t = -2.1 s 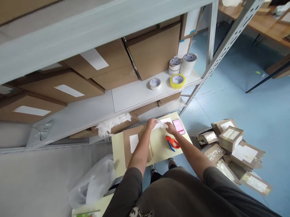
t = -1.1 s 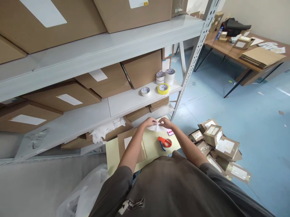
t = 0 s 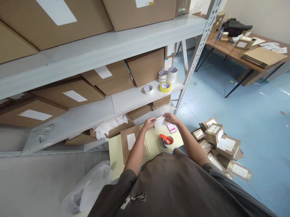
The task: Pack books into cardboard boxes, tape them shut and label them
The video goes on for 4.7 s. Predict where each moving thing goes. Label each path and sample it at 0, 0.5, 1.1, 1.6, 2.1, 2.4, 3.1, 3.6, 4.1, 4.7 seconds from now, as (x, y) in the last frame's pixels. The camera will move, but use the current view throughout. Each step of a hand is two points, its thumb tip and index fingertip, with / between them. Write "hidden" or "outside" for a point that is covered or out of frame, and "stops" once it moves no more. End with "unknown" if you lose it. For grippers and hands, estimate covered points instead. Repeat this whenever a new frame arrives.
white shipping label: (160, 122) (131, 133) (117, 141) (118, 140) (133, 136) (137, 134) (113, 142) (97, 163) (98, 161) (109, 147)
label backing paper: hidden hidden hidden hidden hidden hidden (138, 136) (115, 145) hidden hidden
left hand: (157, 123)/(157, 119) (132, 138)/(131, 141) (118, 149)/(122, 147) (120, 148)/(122, 146) (132, 141)/(133, 138) (132, 137)/(136, 137) (108, 147)/(112, 149) (95, 168)/(101, 167) (97, 165)/(103, 164) (110, 154)/(113, 153)
right hand: (166, 120)/(163, 118) (136, 130)/(132, 125) (125, 148)/(127, 147) (125, 146)/(127, 146) (131, 142)/(133, 142) (139, 137)/(140, 138) (141, 136)/(145, 136) (116, 146)/(120, 142) unknown

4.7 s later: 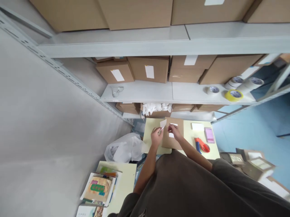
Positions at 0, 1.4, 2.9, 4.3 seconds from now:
white shipping label: (163, 124) (170, 134) (167, 125) outside
taped cardboard box: (173, 133) (173, 133) (162, 127) outside
left hand: (163, 130)/(164, 130) (175, 139)/(175, 136) (158, 136)/(154, 127) outside
right hand: (170, 123)/(170, 127) (181, 141)/(181, 134) (165, 138)/(168, 134) outside

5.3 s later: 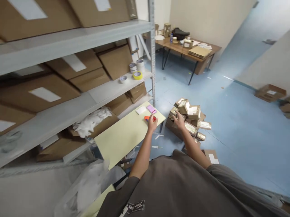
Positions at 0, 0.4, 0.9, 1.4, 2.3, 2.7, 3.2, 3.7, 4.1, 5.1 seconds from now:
orange and blue tape dispenser: (150, 119) (150, 119) (149, 120) (150, 121) (134, 107) (123, 108) (121, 106) (125, 99) (125, 100) (113, 88)
right hand: (173, 115)/(174, 111) (146, 116)/(146, 110) (150, 116)/(150, 113) (150, 123)/(150, 121) (132, 111)/(136, 108) (119, 112)/(126, 110) (118, 110)/(123, 107) (125, 105)/(127, 101) (128, 103)/(128, 99) (116, 90)/(113, 88)

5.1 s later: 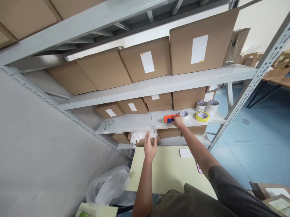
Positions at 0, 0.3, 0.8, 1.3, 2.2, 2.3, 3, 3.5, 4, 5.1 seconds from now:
small tan book with green title panel: hidden outside outside outside outside outside outside outside (117, 180) (154, 146)
left hand: (155, 139)/(150, 130) (152, 144)/(151, 137) (146, 167)/(148, 159) (123, 188)/(122, 176) outside outside outside outside (111, 197)/(112, 182) (158, 158)/(158, 150)
right hand: (172, 122)/(171, 119) (170, 122)/(170, 117) (160, 158)/(157, 154) (136, 168)/(134, 162) outside outside outside outside (123, 185)/(125, 175) (154, 163)/(154, 154)

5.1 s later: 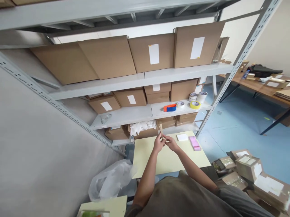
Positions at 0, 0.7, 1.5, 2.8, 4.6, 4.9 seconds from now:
small tan book with green title panel: (161, 129) (157, 132) (161, 131) (161, 134) hidden (140, 145)
left hand: (166, 138)/(164, 133) (153, 136)/(150, 131) (156, 135)/(152, 130) (159, 137)/(158, 133) unknown
right hand: (164, 143)/(161, 136) (163, 137)/(163, 132) (166, 135)/(166, 132) (163, 135)/(164, 131) (148, 143)/(149, 140) (164, 133)/(164, 130)

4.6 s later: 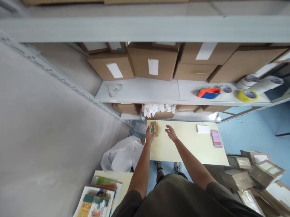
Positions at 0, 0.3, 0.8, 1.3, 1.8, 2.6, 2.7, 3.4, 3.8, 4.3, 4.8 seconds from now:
orange and blue tape dispenser: (209, 93) (209, 93) (209, 93) (205, 92) (207, 119) (206, 144) (207, 144) (210, 148) stops
translucent white plastic bag: (122, 156) (122, 156) (122, 156) (122, 156) (122, 156) (122, 156) (122, 156) (122, 156) (122, 156) (123, 159) (119, 162)
right hand: (165, 129)/(165, 125) (191, 125)/(190, 120) (214, 108)/(213, 99) (207, 97)/(205, 92) (210, 126)/(208, 123) (210, 148)/(208, 145) (210, 148)/(208, 144) (159, 152)/(155, 145) (147, 165)/(142, 154) (145, 148)/(144, 147) (140, 146)/(142, 144)

